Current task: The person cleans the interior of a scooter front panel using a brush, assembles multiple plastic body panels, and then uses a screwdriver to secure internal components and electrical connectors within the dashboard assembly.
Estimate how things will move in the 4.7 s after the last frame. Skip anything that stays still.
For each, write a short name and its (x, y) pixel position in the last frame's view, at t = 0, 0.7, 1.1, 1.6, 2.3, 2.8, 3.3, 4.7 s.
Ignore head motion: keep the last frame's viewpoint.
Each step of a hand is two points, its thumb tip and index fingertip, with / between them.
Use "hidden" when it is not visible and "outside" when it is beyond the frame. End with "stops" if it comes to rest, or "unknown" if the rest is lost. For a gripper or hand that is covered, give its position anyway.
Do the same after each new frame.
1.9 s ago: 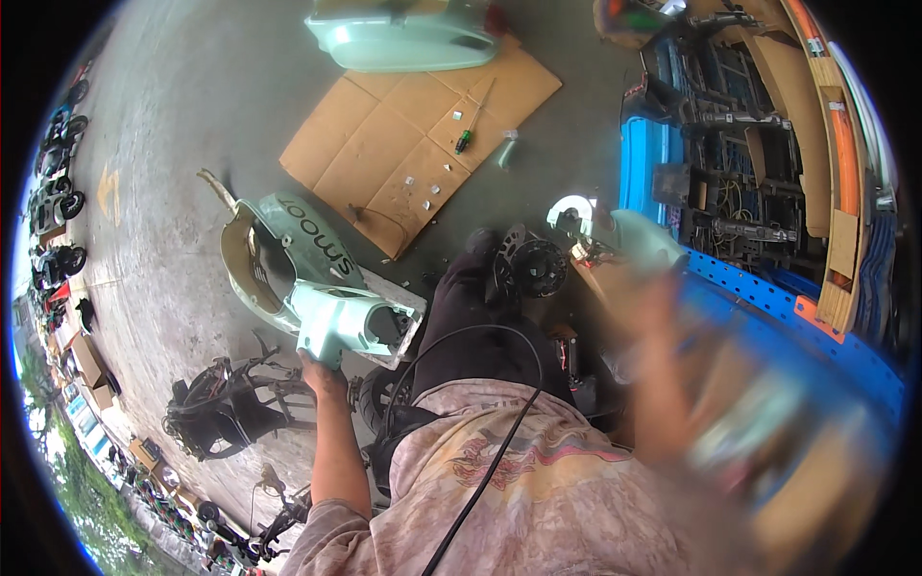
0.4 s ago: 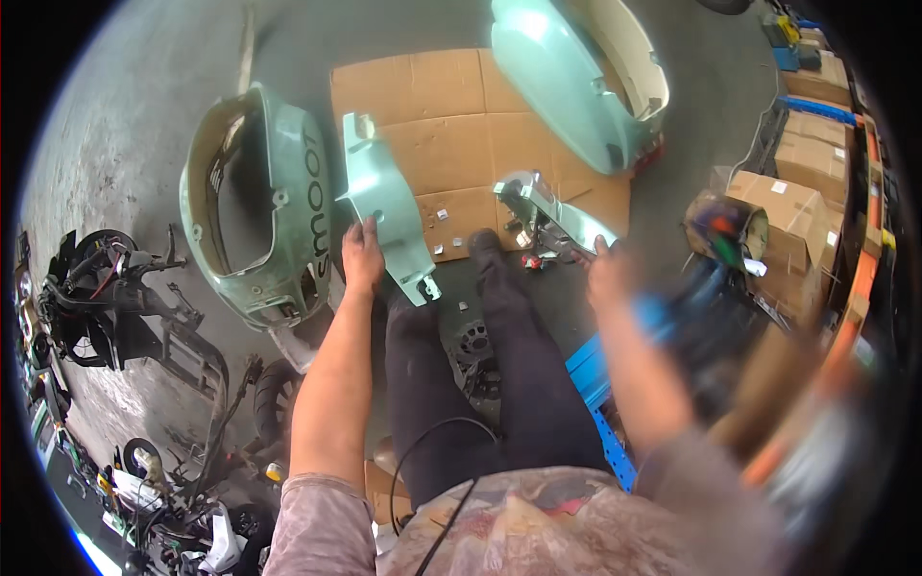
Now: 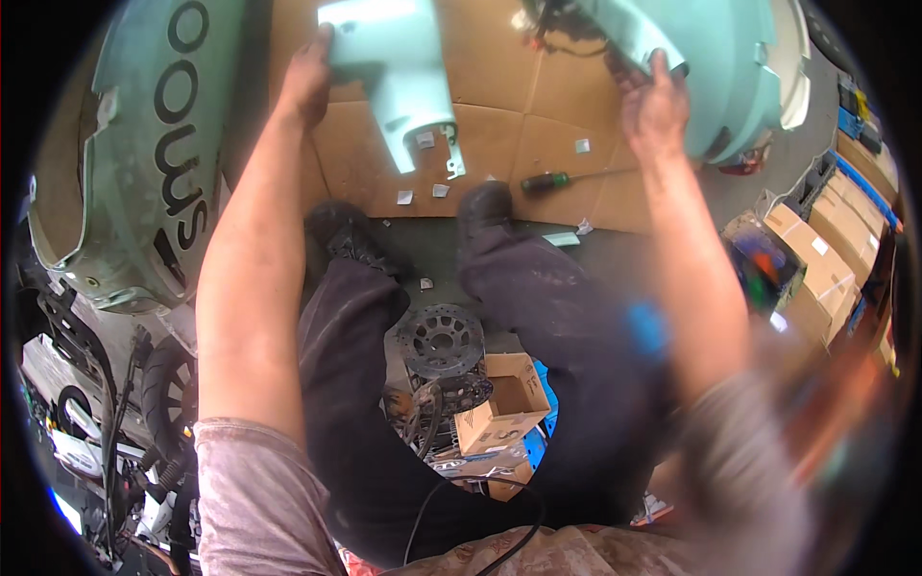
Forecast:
mint handlebar cover with headlight opening: (396, 43) (366, 62) stops
mint dashboard cover with speedometer: (612, 22) (543, 9) (559, 60) (554, 68) (544, 61) (546, 56) (555, 82) (256, 130)
brake-disc stool: (441, 367) (441, 367) (444, 364) (438, 356) (409, 342) (421, 337) stops
left hand: (330, 24)/(353, 29) (320, 278)/(310, 274) (409, 408)/(395, 408) (454, 439)/(456, 420) (337, 382)/(336, 380) (318, 373)/(319, 370) (305, 357)/(309, 354) (103, 142)/(171, 69)
right hand: (658, 52)/(655, 46) (600, 17)/(609, 3) (580, 116)/(578, 111) (555, 139)/(562, 134) (494, 134)/(460, 91) (480, 125)/(440, 95) (524, 154)/(484, 115) (531, 170)/(549, 157)

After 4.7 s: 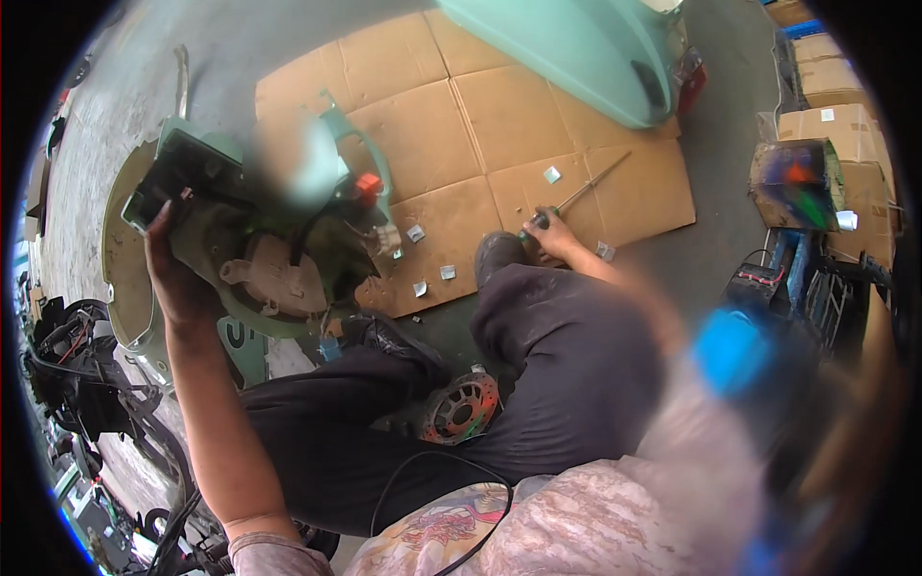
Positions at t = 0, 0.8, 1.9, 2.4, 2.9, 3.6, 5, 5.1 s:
mint dashboard cover with speedometer: (267, 238) (354, 266) (320, 286) (334, 324) (316, 323) (292, 308) (294, 279) (294, 282)
long green-handled screwdriver: (573, 197) (740, 325) (495, 425) (516, 428) (491, 433) (464, 442) (517, 416) (517, 418)
left hand: (161, 212)/(193, 183) (207, 309)/(233, 268) (236, 368)/(218, 341) (197, 436)/(207, 319) (179, 419)/(195, 320) (165, 427)/(158, 347) (159, 377)/(160, 318) (159, 376)/(162, 320)
right hand: (527, 221)/(541, 204) (746, 456)/(754, 404) (589, 567)/(605, 526) (602, 559)/(616, 513) (588, 564)/(598, 516) (564, 563)/(581, 530) unknown

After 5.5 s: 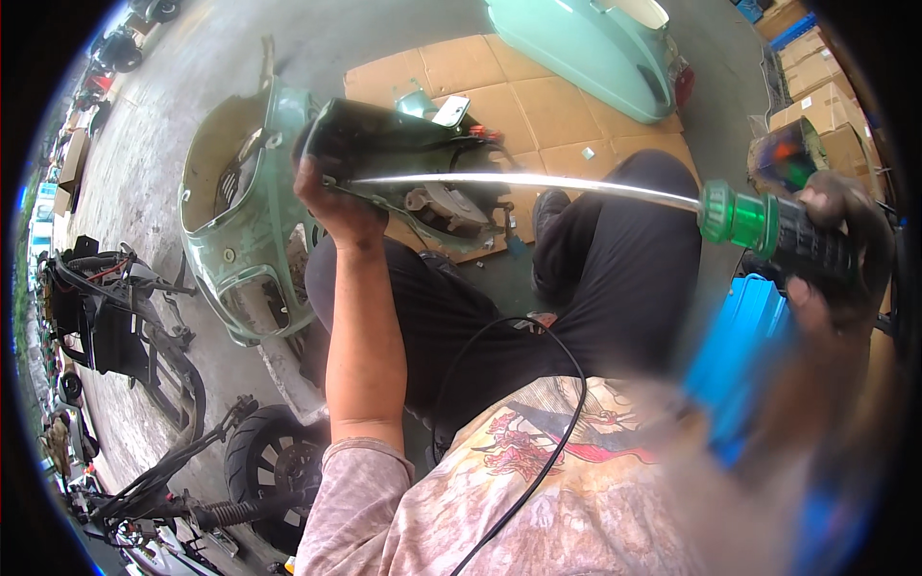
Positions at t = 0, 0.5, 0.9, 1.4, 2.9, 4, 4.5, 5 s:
mint dashboard cover with speedometer: (411, 170) (411, 173) (424, 176) (417, 178) (429, 195) (405, 171) (420, 171) (398, 168)
long green-handled screwdriver: (617, 189) (606, 182) (652, 129) (637, 134) (634, 223) (630, 223) (639, 237) (623, 213)
right hand: (817, 270)/(835, 163) (768, 256)/(780, 168) (804, 204)/(801, 167) (804, 205)/(800, 162) (782, 268)/(784, 217) (778, 305)/(779, 224) (780, 303)/(809, 211) (752, 267)/(745, 186)

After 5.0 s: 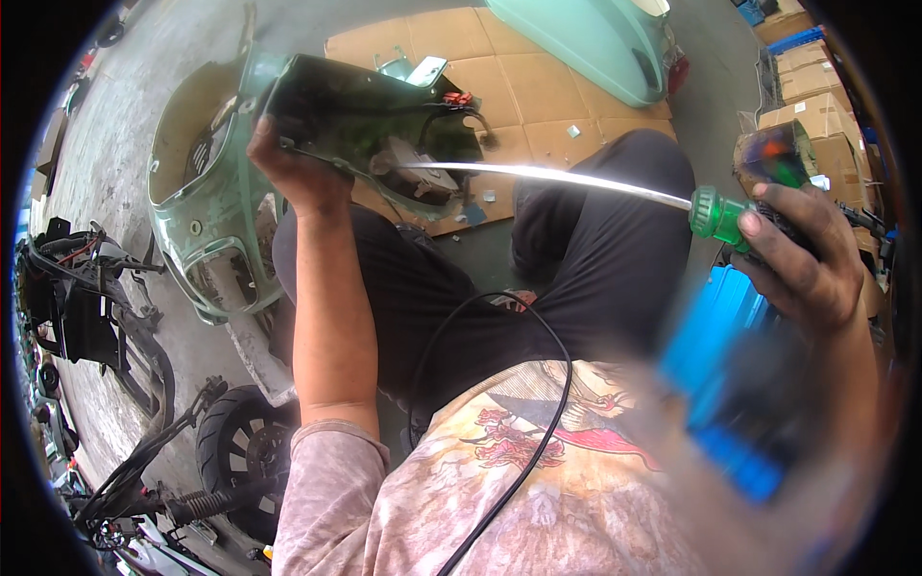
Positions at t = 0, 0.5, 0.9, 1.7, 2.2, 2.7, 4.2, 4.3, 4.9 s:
mint dashboard cover with speedometer: (377, 130) (374, 129) (370, 130) (364, 130) (369, 132) (374, 131) (402, 155) (407, 164) (391, 290)
long green-handled screwdriver: (627, 187) (625, 166) (604, 206) (614, 179) (625, 179) (644, 199) (666, 225) (665, 227) (633, 265)
left hand: (258, 125)/(286, 77) (263, 126)/(289, 75) (248, 142)/(272, 82) (243, 143)/(265, 84) (235, 150)/(264, 95) (233, 150)/(264, 92) (215, 184)/(259, 117) (213, 195)/(260, 124) (213, 368)/(225, 293)
right hand: (759, 256)/(757, 174) (760, 227)/(750, 163) (732, 265)/(713, 227) (766, 210)/(769, 145) (812, 217)/(795, 172) (797, 290)/(823, 183) (833, 276)/(817, 228) (838, 280)/(821, 237) (790, 293)/(778, 256)

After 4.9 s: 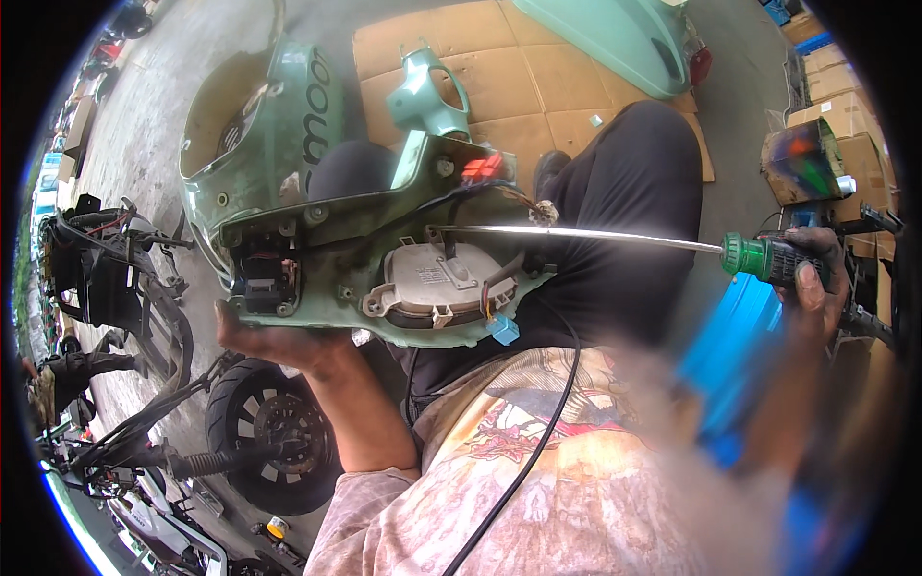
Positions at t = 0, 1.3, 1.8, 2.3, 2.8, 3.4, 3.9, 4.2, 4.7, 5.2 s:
long green-handled screwdriver: (641, 239) (649, 275) (661, 257) (661, 222) (669, 226) (663, 195) (662, 204) (661, 202) (668, 233) (655, 206)
left hand: (221, 309)/(242, 246) (253, 344)/(258, 296) (244, 332)/(259, 275) (243, 330)/(255, 272) (240, 327)/(255, 266) stops
right hand: (808, 272)/(796, 235) (784, 362)/(789, 264) (774, 374)/(789, 259) (811, 315)/(806, 204) (786, 322)/(775, 224) (805, 253)/(779, 174) unknown

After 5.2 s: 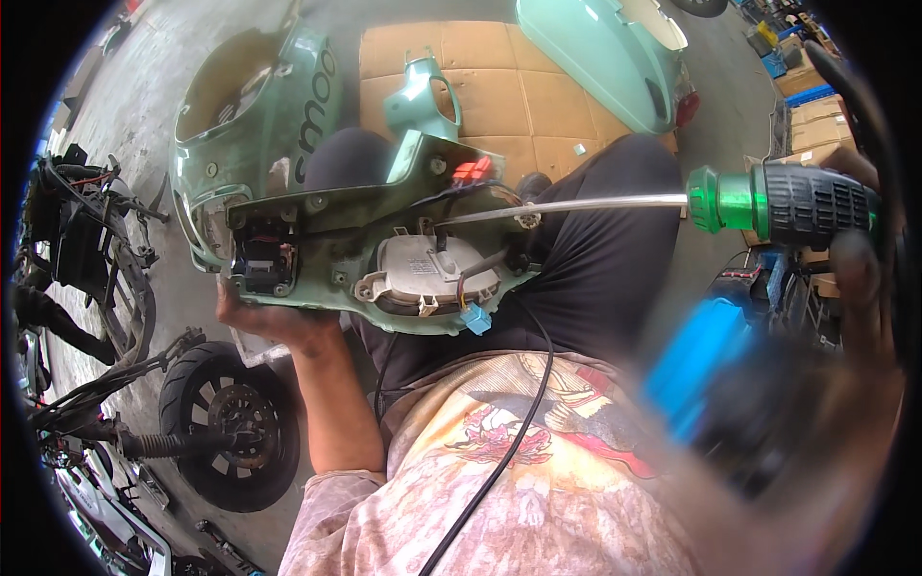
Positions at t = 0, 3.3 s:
mint dashboard cover with speedometer: (383, 245) (413, 204)
left hand: (219, 288)/(242, 234) (254, 116)/(275, 101)

